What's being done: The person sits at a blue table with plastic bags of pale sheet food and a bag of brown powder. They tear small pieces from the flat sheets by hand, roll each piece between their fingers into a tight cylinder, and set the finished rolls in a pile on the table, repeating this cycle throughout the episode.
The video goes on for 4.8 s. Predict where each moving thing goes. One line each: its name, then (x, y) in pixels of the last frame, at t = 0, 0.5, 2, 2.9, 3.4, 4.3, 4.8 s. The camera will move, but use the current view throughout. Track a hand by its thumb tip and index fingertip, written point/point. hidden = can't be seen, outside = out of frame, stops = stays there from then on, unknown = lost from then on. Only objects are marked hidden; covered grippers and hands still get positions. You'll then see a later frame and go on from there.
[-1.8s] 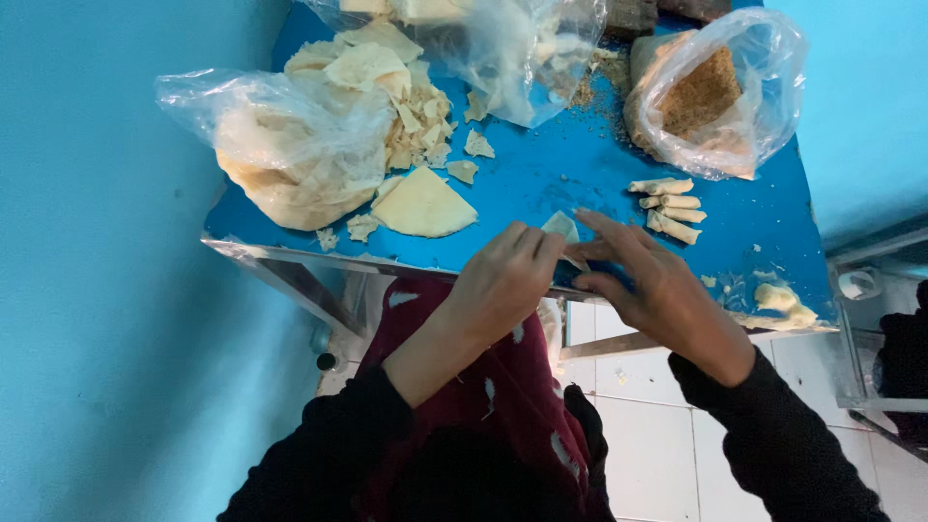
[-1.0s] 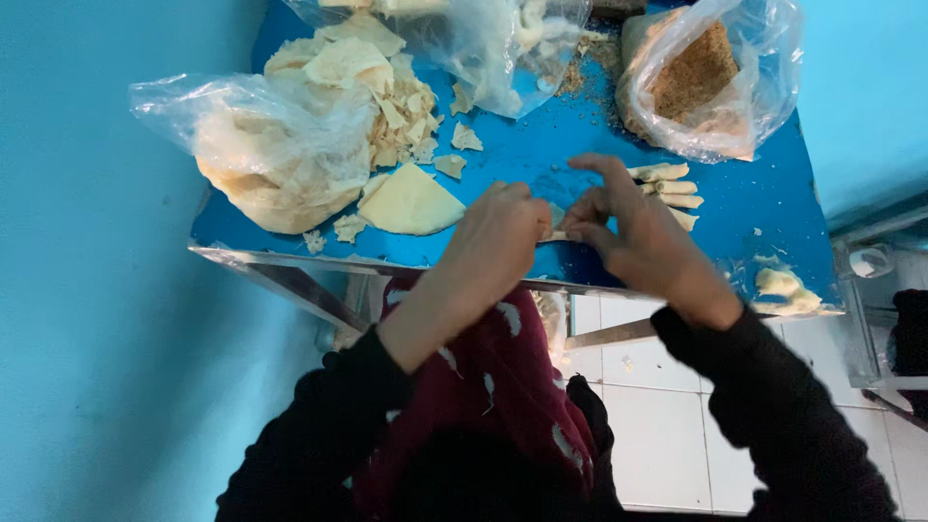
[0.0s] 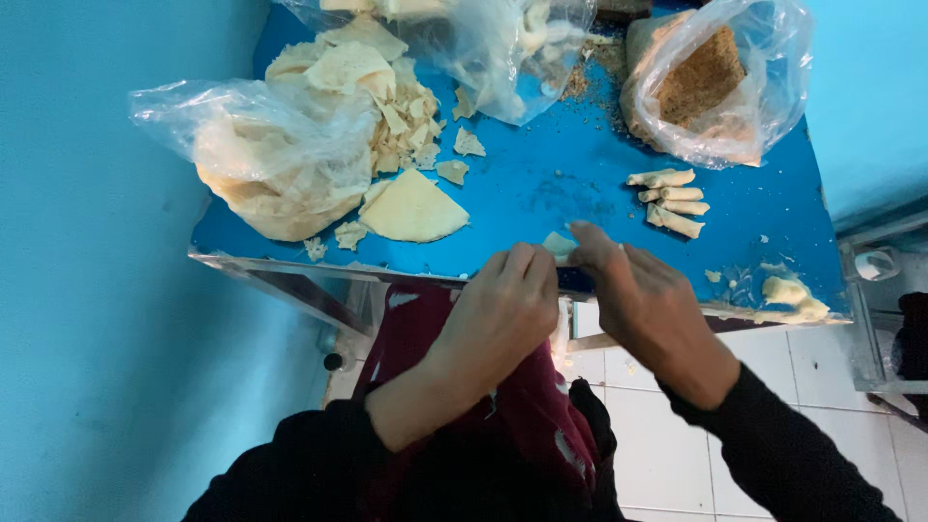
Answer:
stack of pale wrapper sheets: (413, 209) (413, 209) (413, 209) (413, 209) (409, 207) (486, 184) (495, 215)
bunch of finished rolls: (671, 200) (671, 200) (696, 409) hidden hidden hidden hidden
pale roll wrapper: (560, 251) (547, 230) hidden hidden hidden hidden hidden
left hand: (528, 292)/(528, 270) (525, 220)/(496, 157) (525, 234)/(540, 202) (365, 259)/(368, 240) (355, 196)/(359, 169) (464, 220)/(466, 179) (479, 227)/(482, 201)
right hand: (596, 270)/(583, 224) (561, 240)/(554, 180) (729, 398)/(680, 351) (571, 343)/(560, 346) (440, 250)/(433, 202) (491, 215)/(527, 154) (516, 227)/(538, 190)

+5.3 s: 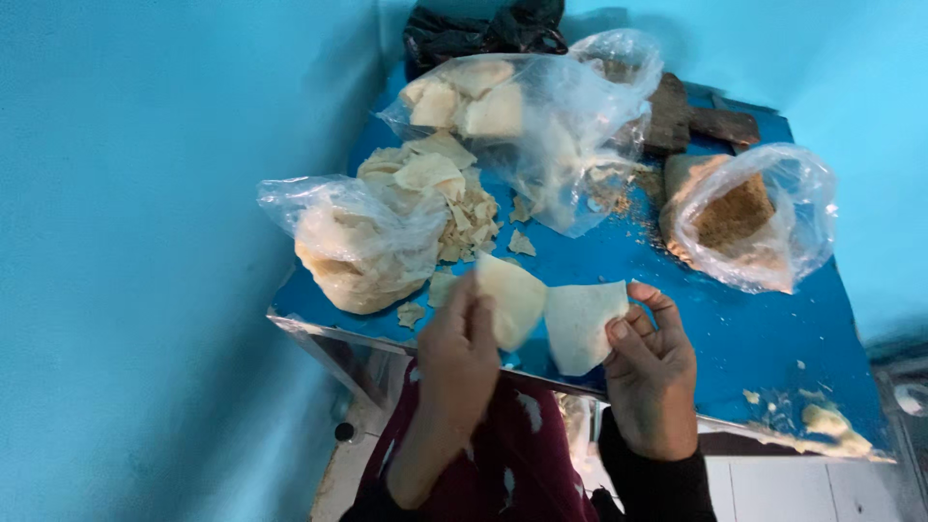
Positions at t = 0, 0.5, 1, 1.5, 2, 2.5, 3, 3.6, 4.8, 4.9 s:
stack of pale wrapper sheets: (509, 297) (449, 288) stops
pale roll wrapper: (583, 322) (598, 329) (619, 342) (619, 342) (609, 343) stops
left hand: (489, 300)/(481, 272) (527, 328)/(538, 296) (579, 375)/(587, 358) (581, 378)/(590, 355) (574, 377)/(583, 354) (573, 383)/(583, 359) (570, 384)/(581, 358) (573, 378)/(584, 357) (571, 349)/(556, 340) (570, 347)/(555, 343)
right hand: (618, 325)/(635, 292) (631, 354)/(641, 320) (899, 511)/(842, 442) (852, 468)/(804, 442) (651, 335)/(594, 310) (637, 314)/(610, 311) (684, 326)/(645, 303) (694, 214)/(701, 208) (634, 377)/(610, 340) (662, 390)/(628, 344)

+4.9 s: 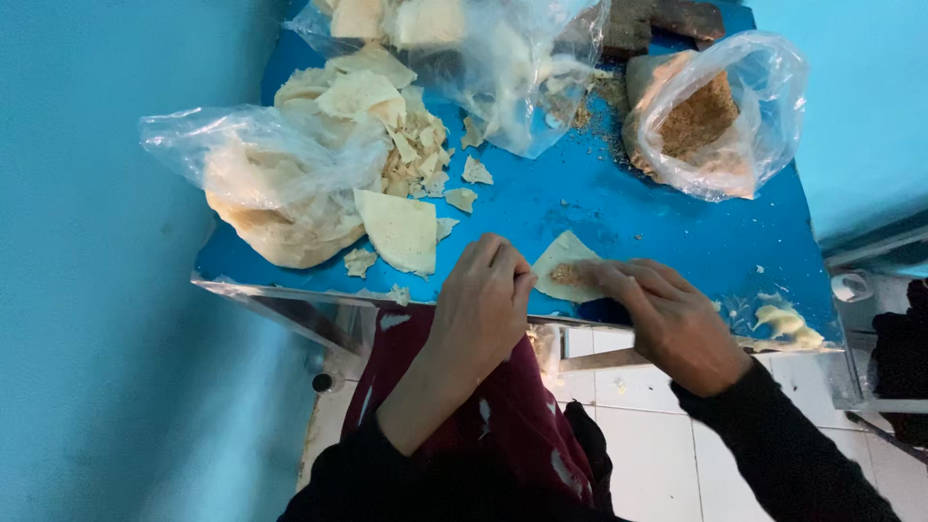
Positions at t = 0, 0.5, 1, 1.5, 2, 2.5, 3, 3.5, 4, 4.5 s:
stack of pale wrapper sheets: (400, 229) (400, 229) (400, 229) (400, 229) (400, 229) (400, 229) (400, 229) (427, 242) (448, 227) hidden
pale roll wrapper: (568, 270) (581, 273) (578, 264) (578, 252) (578, 265) (581, 252) (573, 272) (568, 262) (664, 230) (683, 225)
left hand: (535, 278)/(520, 276) (549, 276)/(543, 271) (551, 302)/(564, 286) (557, 280)/(564, 268) (568, 259)/(559, 255) (548, 276)/(555, 265) (559, 321)/(542, 292) (403, 216)/(411, 203) (440, 203)/(434, 194) (505, 248)/(501, 190)
right hand: (631, 310)/(595, 268) (631, 283)/(625, 234) (603, 318)/(607, 250) (593, 271)/(582, 203) (596, 264)/(589, 199) (597, 269)/(593, 212) (616, 306)/(600, 264) (568, 273)/(574, 216) (654, 240)/(668, 186) (555, 209)/(572, 146)

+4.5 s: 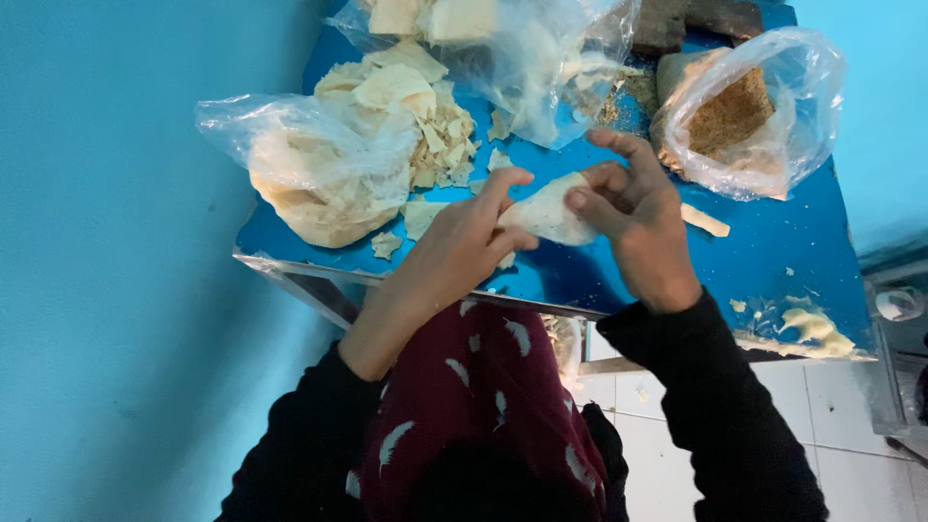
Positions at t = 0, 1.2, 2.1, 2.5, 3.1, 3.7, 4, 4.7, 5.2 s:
pale roll wrapper: (552, 212) (623, 233) (600, 262) (610, 258) (622, 254) (624, 256) (614, 231) (592, 266) (585, 262)
left hand: (524, 234)/(523, 178) (605, 218)/(599, 214) (621, 240)/(613, 237) (585, 237)/(581, 229) (587, 238)/(594, 234) (602, 241)/(596, 237) (581, 241)/(592, 240) (549, 296)/(563, 277) (545, 294)/(565, 277)
right hand: (575, 198)/(595, 136) (839, 376)/(786, 349) (624, 271)/(663, 188) (648, 250)/(670, 177) (654, 243)/(679, 159) (666, 229)/(681, 158) (664, 239)/(683, 173) (631, 255)/(575, 236) (650, 292)/(581, 272)

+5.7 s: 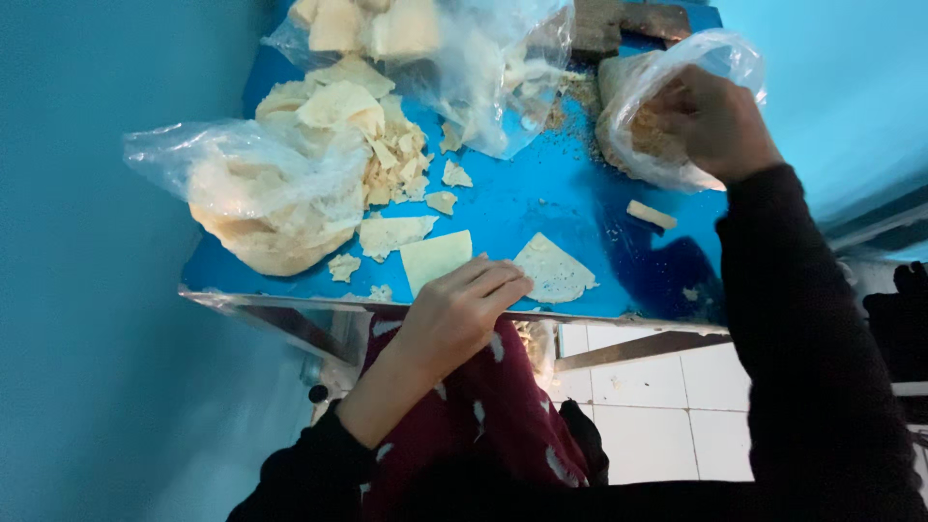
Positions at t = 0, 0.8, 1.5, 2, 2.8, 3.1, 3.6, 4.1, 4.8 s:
left hand: (495, 300)/(525, 284) (495, 293)/(512, 277) (494, 296)/(512, 282) (515, 294)/(523, 279) (528, 287)/(533, 277) (529, 270)/(534, 263) (530, 269)/(537, 261) (530, 256)/(526, 250) (529, 269)/(533, 253)
right hand: (664, 112)/(660, 102) (660, 114)/(685, 80) (576, 286)/(549, 248) (595, 274)/(591, 229) (567, 315)/(564, 241) (554, 279)/(524, 213) (562, 281)/(554, 238) (579, 268)/(553, 216) (570, 272)/(553, 216)

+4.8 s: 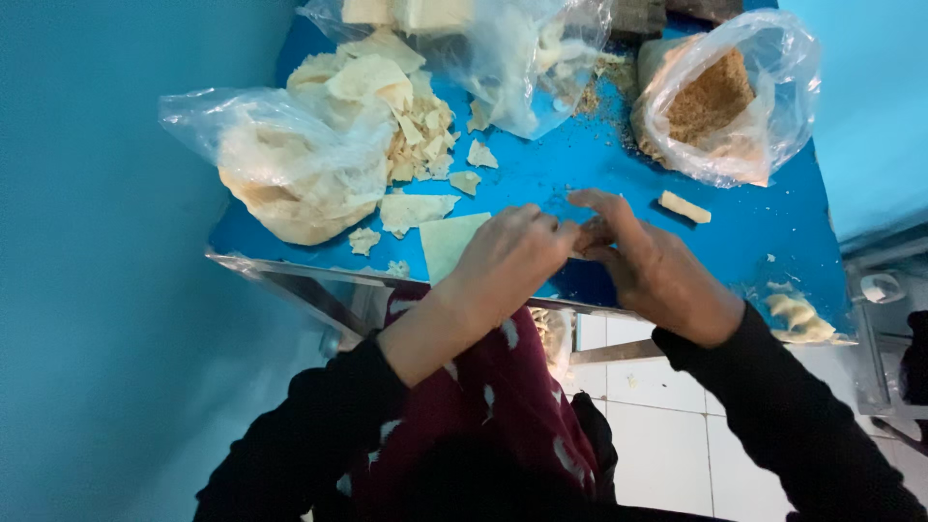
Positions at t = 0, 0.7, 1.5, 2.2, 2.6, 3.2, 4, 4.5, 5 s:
stack of pale wrapper sheets: (450, 244) (450, 244) (467, 244) (500, 245) (534, 261) (471, 237) (514, 256) (433, 217) (419, 221)
pale roll wrapper: (577, 245) (567, 252) (660, 220) (680, 245) stops
pale roll wrapper: hidden hidden hidden hidden hidden (562, 241) (542, 251) (629, 188) (569, 253)
left hand: (549, 254)/(554, 238) (558, 296)/(543, 263) (449, 224)/(449, 221) (477, 242)/(475, 217) (523, 253)/(526, 223) (455, 225)/(443, 204) (526, 266)/(506, 240) (424, 215)/(393, 170) (536, 292)/(532, 281)
right hand: (591, 259)/(577, 199) (613, 284)/(586, 246) (691, 222)/(694, 168) (517, 238)/(544, 165) (553, 248)/(577, 203) (601, 236)/(629, 192) (546, 264)/(576, 208) (632, 215)/(664, 160) (829, 398)/(804, 337)

